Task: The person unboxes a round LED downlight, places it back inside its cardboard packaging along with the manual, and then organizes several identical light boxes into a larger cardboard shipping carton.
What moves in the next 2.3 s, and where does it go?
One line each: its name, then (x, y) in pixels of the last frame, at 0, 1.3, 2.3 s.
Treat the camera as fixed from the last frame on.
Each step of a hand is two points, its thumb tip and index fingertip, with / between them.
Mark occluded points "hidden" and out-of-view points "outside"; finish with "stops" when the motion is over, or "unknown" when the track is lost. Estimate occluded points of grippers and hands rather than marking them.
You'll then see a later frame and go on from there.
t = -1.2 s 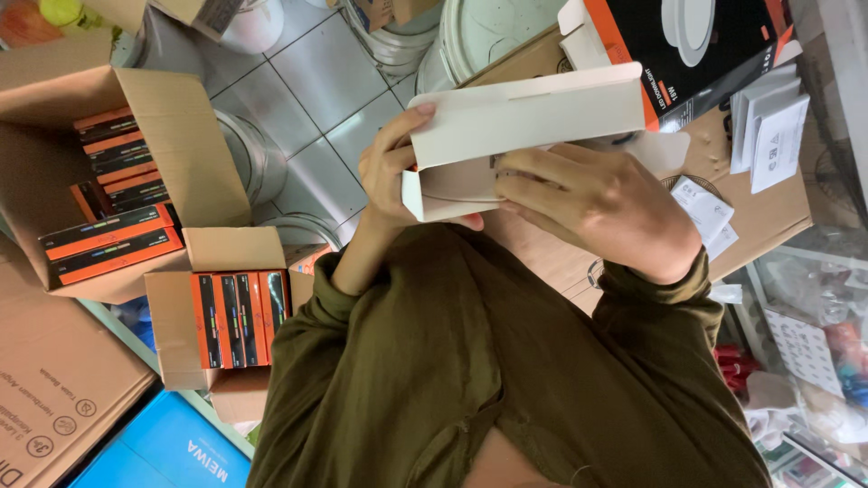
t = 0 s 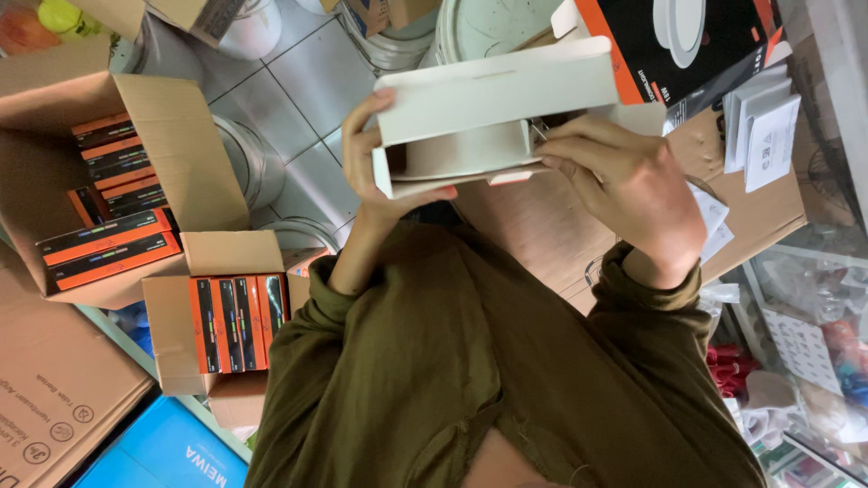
open downlight box with white flaps: (495, 125) (581, 190) (567, 194)
round white LED downlight: (468, 153) (568, 203) (544, 207)
white paper manual: (709, 211) (692, 232) (805, 235)
left hand: (460, 194)/(399, 126) (533, 231)/(529, 116) (514, 236)/(494, 125)
right hand: (550, 159)/(547, 150) (619, 252)/(665, 226) (759, 280)/(774, 296)

